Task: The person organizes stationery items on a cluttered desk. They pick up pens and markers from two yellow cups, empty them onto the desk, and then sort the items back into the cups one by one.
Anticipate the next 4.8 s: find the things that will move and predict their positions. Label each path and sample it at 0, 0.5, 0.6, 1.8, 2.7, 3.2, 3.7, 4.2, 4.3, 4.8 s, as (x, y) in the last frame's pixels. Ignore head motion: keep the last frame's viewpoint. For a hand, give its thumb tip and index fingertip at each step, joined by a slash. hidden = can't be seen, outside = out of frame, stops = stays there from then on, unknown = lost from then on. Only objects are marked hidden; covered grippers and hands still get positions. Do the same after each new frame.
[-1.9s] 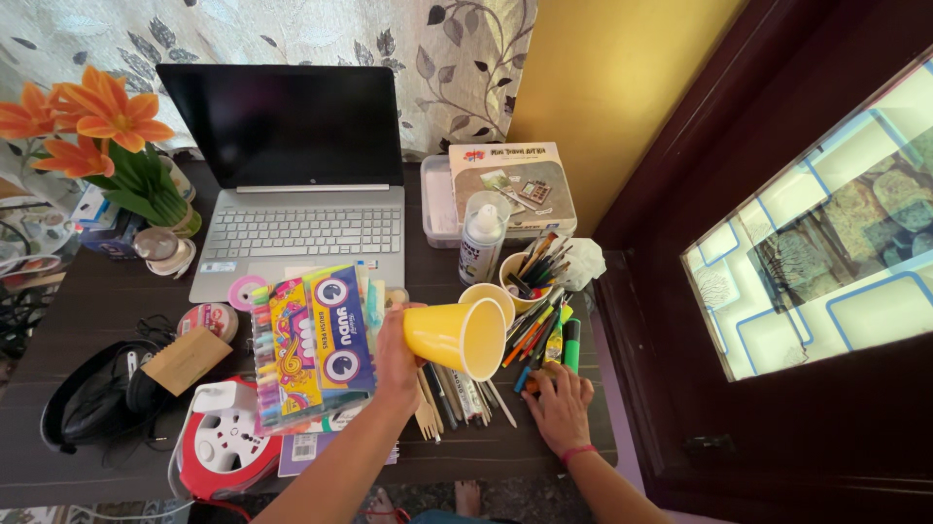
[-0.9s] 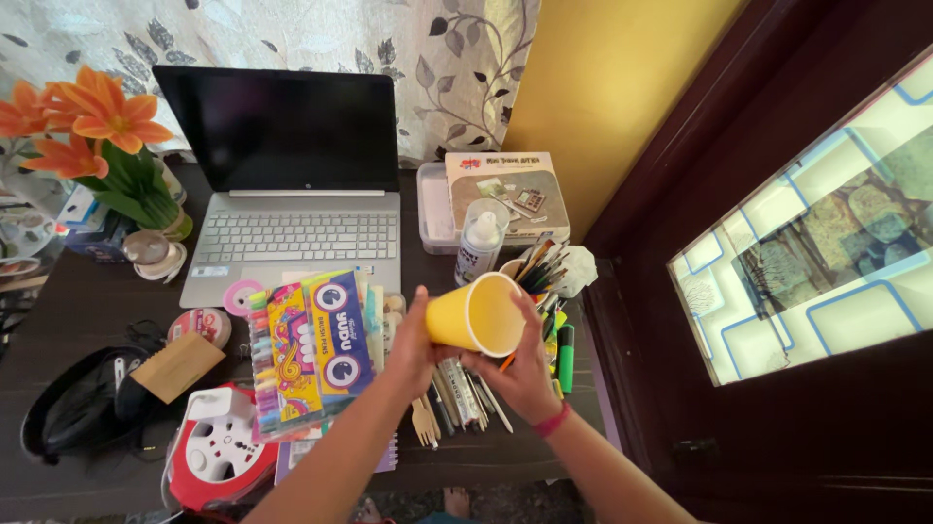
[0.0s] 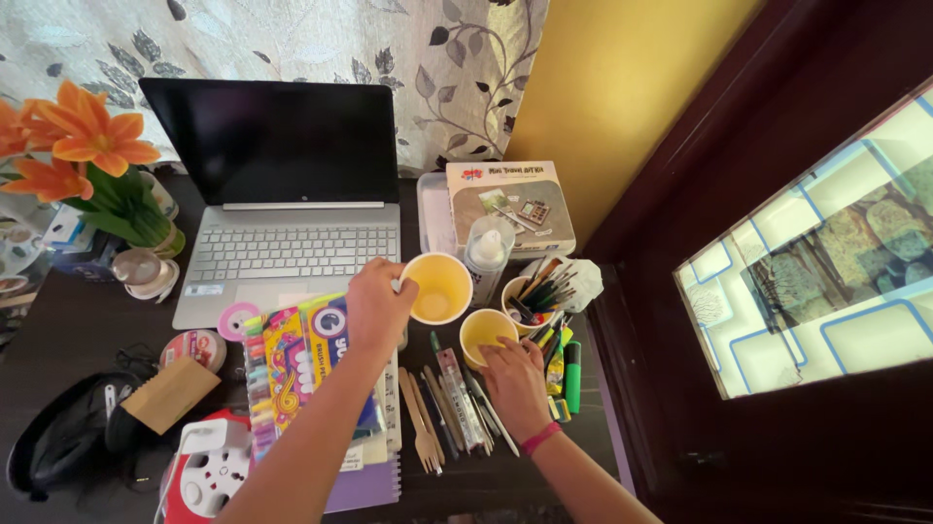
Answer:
yellow paper cup: (434, 288) (422, 287) (418, 287) (417, 287) (468, 331) (455, 337) (446, 327) (441, 321) (445, 319) (452, 320)
yellow paper cup: (487, 336) (489, 328) (504, 319) (505, 320) (495, 318) stops
wooden fork: (421, 432) (421, 432) (421, 432) (421, 432) (421, 432) (421, 432) (449, 434) (479, 436) (499, 404) (547, 343)
left hand: (411, 279)/(409, 273) (398, 280)/(396, 275) (394, 279)/(389, 274) (382, 272)/(383, 272) (434, 320)/(436, 315) (472, 375)/(440, 303) (457, 373)/(429, 290) (455, 362)/(426, 288) (457, 360)/(432, 286) (462, 359)/(438, 285)
right hand: (485, 368)/(481, 348) (484, 363)/(485, 357) (505, 355)/(509, 346) (499, 355)/(497, 348) (464, 372)/(484, 327) (492, 371)/(493, 358) (417, 399)/(407, 364) (459, 414)/(469, 408) (493, 403)/(489, 399) (577, 334)/(573, 330)

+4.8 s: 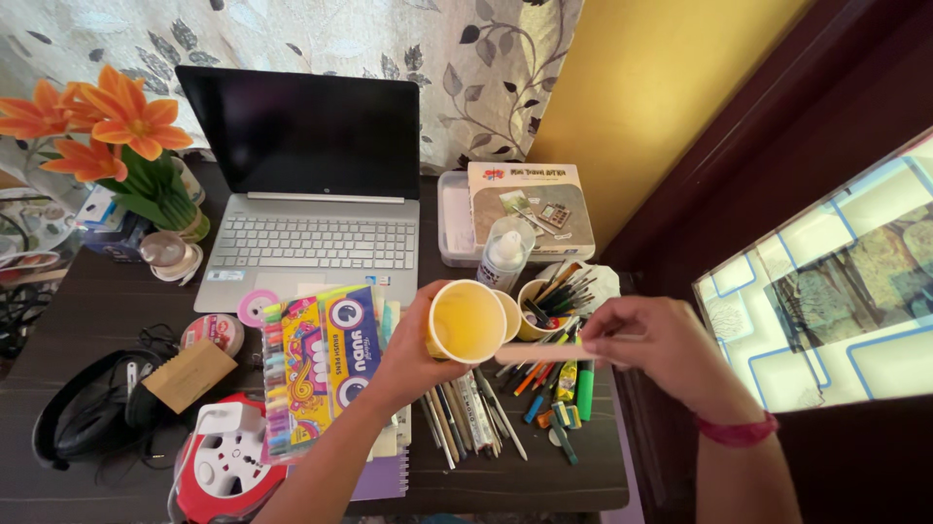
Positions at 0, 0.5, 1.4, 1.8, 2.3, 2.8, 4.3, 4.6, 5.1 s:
yellow paper cup: (465, 323) (480, 334) (510, 371) (500, 371) (448, 327) (450, 329) (462, 326) (468, 339) (472, 352)
wooden fork: (561, 351) (548, 315) (498, 358) (480, 340) (421, 302) (422, 300) (433, 298) (444, 301) (445, 317)
wooden utensil: hidden hidden hidden hidden hidden hidden (528, 278) (465, 306) (456, 310)
left hand: (474, 363)/(453, 287) (484, 374)/(474, 295) (506, 403)/(495, 308) (491, 339)/(484, 332) (426, 305)/(426, 293) (425, 308)/(429, 291) (436, 307)/(438, 290) (445, 313)/(453, 295) (464, 321)/(459, 307)
right hand: (593, 344)/(589, 340) (564, 316)/(562, 283) (507, 325)/(498, 303) (494, 333)/(484, 306) (476, 380)/(480, 377) (425, 373)/(414, 347) (562, 262)/(567, 247) (462, 305)/(466, 292) (467, 313)/(464, 298)

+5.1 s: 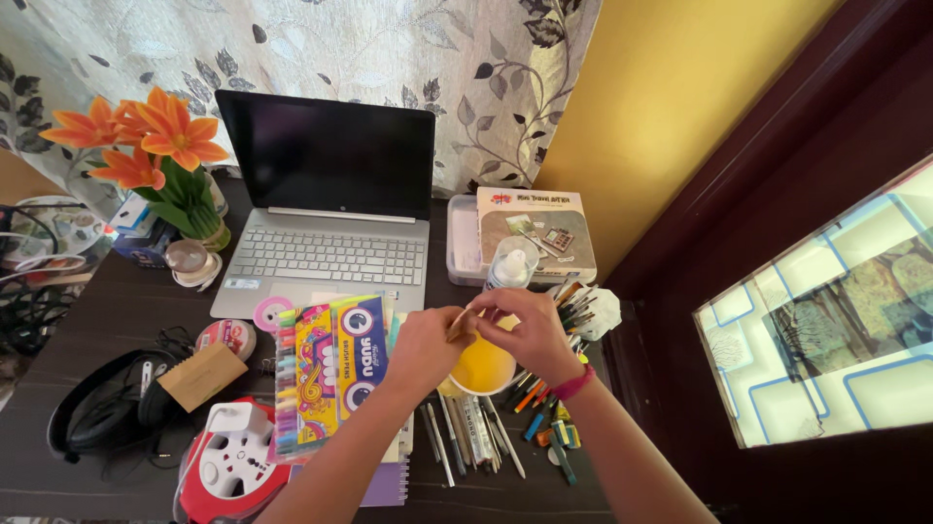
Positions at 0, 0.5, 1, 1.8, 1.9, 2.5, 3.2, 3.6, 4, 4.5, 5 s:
yellow paper cup: (480, 362) (472, 355) (451, 321) (459, 336) (462, 335) (461, 335) (456, 340) (463, 350) (443, 328) (435, 325) (442, 331)
grey-brown pen: (459, 434) (459, 434) (459, 434) (463, 413) (463, 410) (465, 396) (477, 306) (442, 316) (423, 310) (410, 312) (415, 323)
left hand: (473, 333)/(470, 320) (465, 331)/(459, 316) (433, 298)/(424, 286) (444, 317)/(437, 301) (444, 316)/(437, 302) (444, 317)/(436, 305) (439, 321)/(434, 310) (450, 329)/(449, 306) (429, 314)/(422, 294) (423, 309)/(417, 291) (428, 317)/(421, 296)
right hand: (477, 322)/(475, 308) (507, 318)/(497, 303) (445, 413)/(453, 410) (446, 384)/(439, 363) (444, 386)/(441, 358) (486, 370)/(483, 368) (499, 308)/(507, 293) (452, 328)/(457, 310) (484, 345)/(481, 346) (436, 437)/(443, 414) (438, 434)/(455, 421)

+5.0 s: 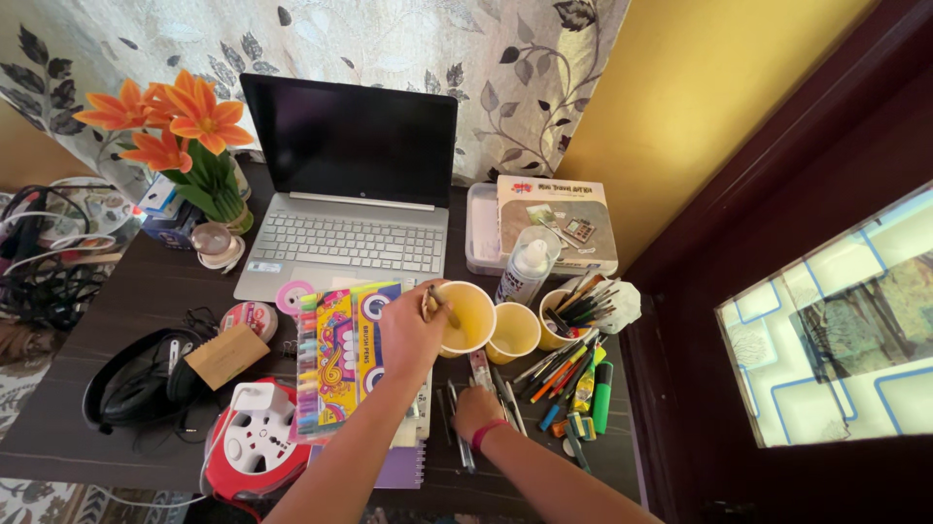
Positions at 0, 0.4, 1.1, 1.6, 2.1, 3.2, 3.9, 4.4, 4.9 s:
yellow paper cup: (462, 317) (457, 313) (486, 356) (471, 333) (472, 329) (478, 346) (490, 339) (483, 321) (498, 333)
dark blue pen: (458, 425) (523, 371) (503, 322) (462, 299) (453, 299) (471, 318) hidden hidden hidden
slim white and silver pen: (462, 425) (462, 425) (462, 425) (462, 425) (455, 396) (479, 355) (469, 433) (494, 404) (514, 292)
left hand: (448, 303)/(442, 282) (441, 298)/(434, 280) (479, 331)/(480, 304) (454, 319)/(452, 294) (456, 312)/(450, 288) (461, 333)/(455, 307) (476, 327)/(469, 309) (471, 311)/(467, 286) (489, 319)/(491, 297)
right hand: (453, 419)/(469, 407) (514, 344)/(517, 352) (482, 330)/(488, 314) (507, 328)/(509, 324) (464, 416)/(470, 417) (499, 325)/(500, 314) (472, 452)/(471, 427) (493, 425)/(496, 415) (507, 317)/(513, 305)

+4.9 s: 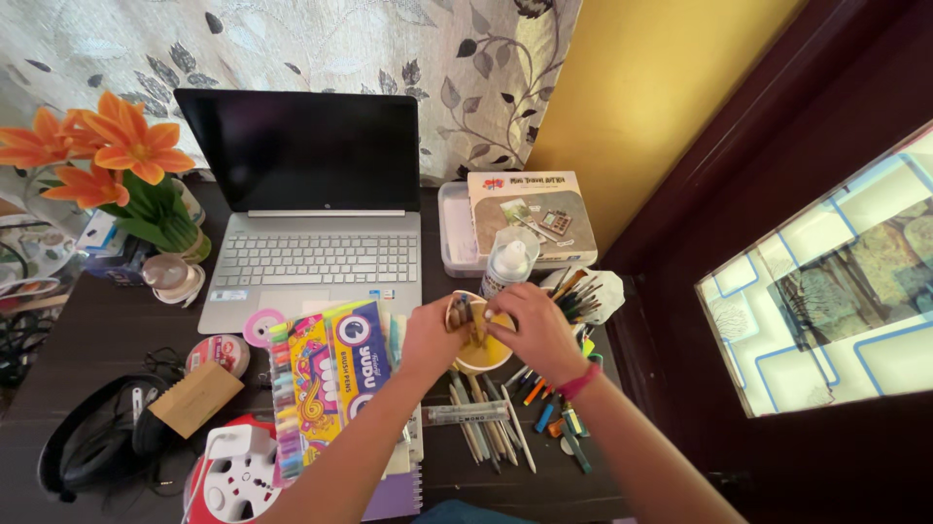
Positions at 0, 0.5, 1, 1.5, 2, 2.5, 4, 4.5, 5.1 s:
yellow paper cup: (481, 341) (485, 355) (452, 325) (440, 332) (440, 334) (445, 340) (439, 339) (457, 358) (468, 368)
short grey stick: hidden hidden hidden hidden hidden (416, 455) (495, 391) (448, 319) (455, 329)
left hand: (470, 328)/(470, 304) (485, 336)/(478, 316) (439, 306)/(426, 287) (425, 313)/(415, 296) (426, 316)/(418, 300) (433, 323)/(422, 306) (427, 323)/(418, 305) (444, 334)/(442, 312) (466, 350)/(453, 326)
right hand: (487, 327)/(493, 313) (484, 327)/(485, 311) (464, 453)/(456, 450) (430, 480)/(416, 473) (426, 469)/(417, 447) (414, 466)/(408, 452) (478, 393)/(476, 380) (464, 354)/(458, 337) (467, 347)/(472, 343)

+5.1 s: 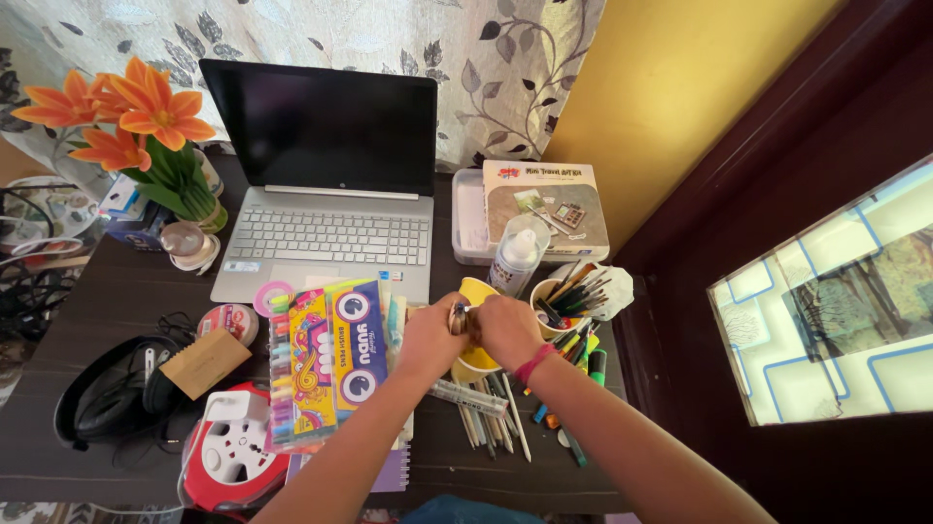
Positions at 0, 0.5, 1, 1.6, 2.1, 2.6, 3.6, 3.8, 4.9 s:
yellow paper cup: (477, 354) (443, 321) (445, 323) (459, 335) (457, 348) (459, 372) (449, 349) (449, 350) (455, 367)
clear plastic pencil lead case: (466, 396) (466, 396) (464, 386) (496, 308) (449, 334) (448, 364) (436, 338) (437, 339) (443, 352)
left hand: (476, 335)/(464, 310) (427, 305)/(423, 287) (430, 308)/(422, 289) (453, 326)/(439, 304) (445, 330)/(437, 311) (455, 348)/(448, 335) (436, 331)/(429, 319) (439, 333)/(431, 316) (444, 344)/(435, 339)
right hand: (477, 333)/(482, 329) (494, 345)/(498, 342) (489, 397)/(495, 384) (527, 296)/(524, 277) (467, 331)/(454, 313) (457, 344)/(446, 325) (471, 324)/(464, 312) (469, 322)/(460, 309) (477, 369)/(492, 370)

